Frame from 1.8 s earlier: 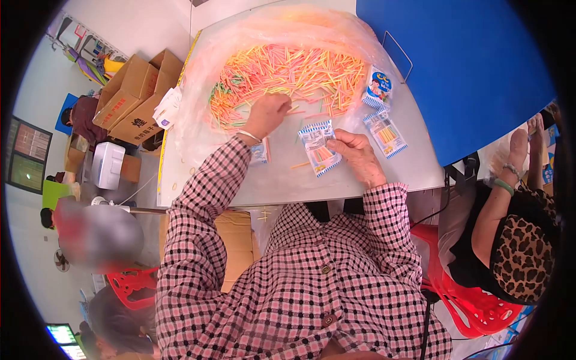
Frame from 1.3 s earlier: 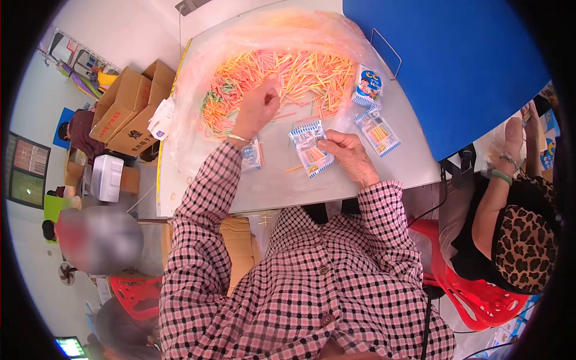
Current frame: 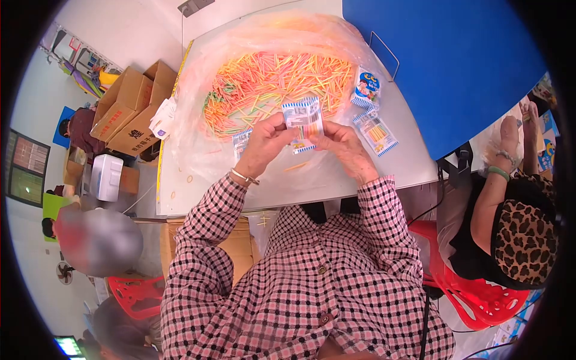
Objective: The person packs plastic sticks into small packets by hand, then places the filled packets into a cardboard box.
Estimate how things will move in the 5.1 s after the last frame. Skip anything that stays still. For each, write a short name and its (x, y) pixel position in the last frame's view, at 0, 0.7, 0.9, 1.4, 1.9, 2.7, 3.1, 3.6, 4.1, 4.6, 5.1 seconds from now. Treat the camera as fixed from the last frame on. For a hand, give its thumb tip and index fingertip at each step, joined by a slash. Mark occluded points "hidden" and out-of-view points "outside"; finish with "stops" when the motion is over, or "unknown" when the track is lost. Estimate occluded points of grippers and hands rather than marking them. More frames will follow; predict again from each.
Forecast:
blue-and-white plastic packet: (303, 124) (305, 134) (308, 134) (382, 140) (383, 135) stops
blue-and-white plastic packet: (242, 145) (242, 145) (242, 145) (242, 145) (236, 149) (280, 139) (286, 137) (283, 133) (280, 133) (280, 134) (288, 128)
left hand: (300, 135)/(304, 121) (297, 141)/(302, 126) (302, 142)/(306, 123) (244, 144)/(242, 129) (242, 139)/(239, 131) (282, 136)/(283, 129) (284, 136)/(284, 131) (214, 99)/(224, 88) (224, 96)/(230, 86) (226, 95)/(228, 87) (234, 83)/(238, 82)
right hand: (315, 135)/(307, 127) (314, 141)/(308, 138) (317, 142)/(312, 138) (384, 141)/(388, 135) (322, 144)/(328, 125) (298, 144)/(299, 136) (301, 146)/(302, 144) (302, 144)/(304, 145) (303, 145)/(305, 145) (302, 144)/(306, 147) (305, 138)/(303, 142)

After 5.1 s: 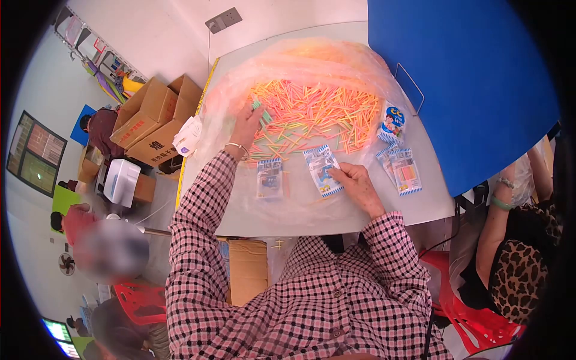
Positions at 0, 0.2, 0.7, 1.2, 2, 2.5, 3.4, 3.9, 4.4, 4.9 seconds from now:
blue-and-white plastic packet: (324, 171) (325, 168) (328, 175) (328, 183) (323, 170) (331, 169) (355, 170) (406, 170) stops
blue-and-white plastic packet: (269, 178) (269, 178) (269, 178) (269, 178) (269, 178) (269, 178) (269, 178) (269, 178) (275, 163) (314, 178)
bunch of green plastic sticks: (262, 112) (283, 121) (305, 132) (312, 153) (324, 175) (329, 181) (354, 180) (409, 173) stops
left hand: (264, 110)/(267, 109) (281, 113)/(287, 114) (304, 126)/(314, 127) (317, 158)/(327, 151) (321, 165)/(322, 144) (332, 167)/(334, 144) (317, 169)/(319, 145) (265, 171)/(264, 156) (265, 160)/(265, 153) (307, 169)/(309, 162)
right hand: (331, 173)/(329, 176) (333, 171)/(329, 174) (335, 176)/(328, 180) (334, 181)/(327, 185) (329, 179)/(320, 173) (332, 182)/(328, 177) (364, 178)/(358, 176) (411, 172)/(424, 158) (299, 183)/(307, 165) (317, 181)/(319, 178)

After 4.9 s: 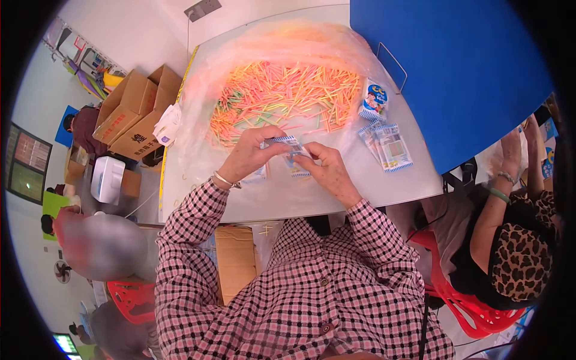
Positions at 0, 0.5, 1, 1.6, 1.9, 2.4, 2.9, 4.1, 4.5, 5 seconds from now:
blue-and-white plastic packet: (293, 156) (313, 153) (309, 159) (314, 155) (317, 147) (333, 129) (320, 142) (339, 96) (297, 101) (308, 127)
bunch of yellow and orange plastic sticks: hidden hidden hidden hidden hidden hidden hidden (290, 118) (299, 143) (264, 100)
left hand: (286, 147)/(288, 140) (301, 121)/(301, 118) (304, 91)/(301, 81) (291, 90)/(289, 85) (282, 87)/(277, 87) (277, 90)/(283, 96) (282, 98)/(273, 90) (291, 113)/(299, 124) (304, 128)/(314, 135) (267, 91)/(274, 93)
right hand: (297, 159)/(299, 157) (317, 155)/(320, 159) (314, 159)/(317, 160) (316, 156)/(319, 160) (320, 149)/(318, 154) (335, 131)/(327, 126) (323, 146)/(318, 146) (339, 99)/(333, 93) (302, 107)/(298, 107) (315, 130)/(310, 128)

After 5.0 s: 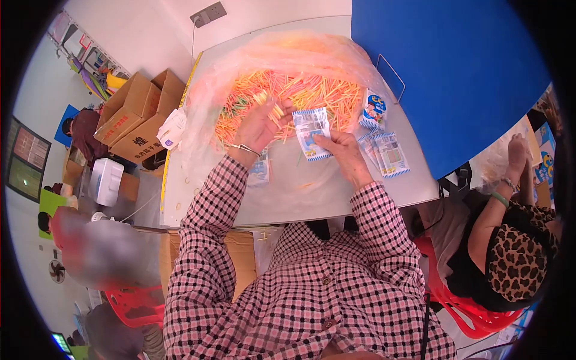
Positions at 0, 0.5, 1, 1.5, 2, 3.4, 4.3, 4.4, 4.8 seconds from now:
blue-and-white plastic packet: (313, 134) (312, 155) (313, 156) (313, 157) (325, 156) (315, 159) (314, 168) (315, 167) (321, 162)
bunch of yellow and orange plastic sticks: (271, 107) (291, 111) (300, 126) (311, 161) (326, 160) (315, 165) (313, 173) (315, 173) (320, 167)
left hand: (274, 99)/(280, 101) (295, 102)/(309, 108) (308, 127)/(319, 129) (310, 146)/(316, 131) (272, 123)/(271, 117) (269, 112)/(269, 106) (304, 140)/(309, 141) (303, 138)/(308, 140) (300, 109)/(291, 107)
right hand: (319, 137)/(314, 135) (316, 159)/(309, 157) unknown

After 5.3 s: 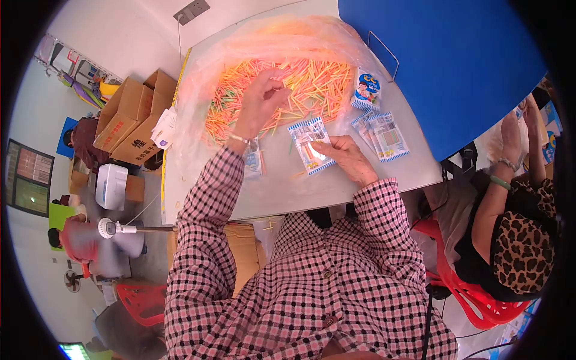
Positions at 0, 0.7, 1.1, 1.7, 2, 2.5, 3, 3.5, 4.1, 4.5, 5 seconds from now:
blue-and-white plastic packet: (312, 146) (312, 150) (387, 135) stops
blue-and-white plastic packet: (252, 158) (252, 158) (252, 158) (256, 153) (267, 140) (282, 149) (303, 138) (303, 137) (301, 137) (301, 137) (306, 126)
bunch of yellow and orange plastic sticks: (311, 151) (312, 155) (389, 138) stops
bunch of pink and orange plastic sticks: hidden hidden hidden hidden hidden hidden hidden hidden hidden (252, 73) (264, 103)
left hand: (288, 92)/(285, 85) (287, 124)/(292, 120) (245, 152)/(242, 140) (247, 143)/(245, 140) (250, 147)/(248, 134) (279, 135)/(278, 128) (298, 125)/(299, 119) (250, 82)/(260, 70) (260, 78)/(265, 68) (257, 73)/(262, 73) (254, 89)/(260, 89)
right hand: (315, 146)/(309, 149) (320, 149)/(316, 152) (389, 134)/(394, 125) (268, 152)/(273, 144) (280, 139)/(282, 134) (292, 142)/(292, 139) (311, 135)/(310, 133) (312, 139)/(315, 141) (310, 139)/(311, 138) (311, 138)/(314, 141) (313, 129)/(308, 130)

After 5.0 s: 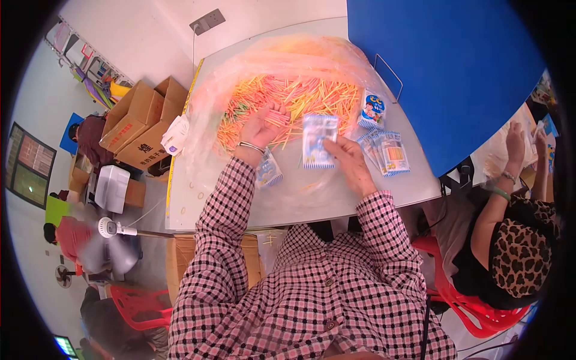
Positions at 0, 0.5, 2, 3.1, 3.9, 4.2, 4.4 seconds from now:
blue-and-white plastic packet: (320, 140) (329, 114) (317, 171) (309, 153) (319, 150) (357, 142) (397, 148)
bunch of pink and orange plastic sticks: (277, 118) (310, 139) (302, 130) (311, 160) (321, 155) (357, 148) (398, 151)
left hand: (269, 104)/(275, 104) (308, 124)/(309, 115) (308, 130)/(320, 134) (308, 145)/(312, 126) (318, 146)/(320, 125) (307, 136)/(308, 116) (284, 143)/(284, 128)
right hand: (323, 144)/(318, 145) (330, 119)/(321, 113) (319, 172)/(311, 169) (313, 159)/(307, 156) (320, 159)/(315, 157) (364, 148)/(360, 149) (400, 149)/(401, 146)

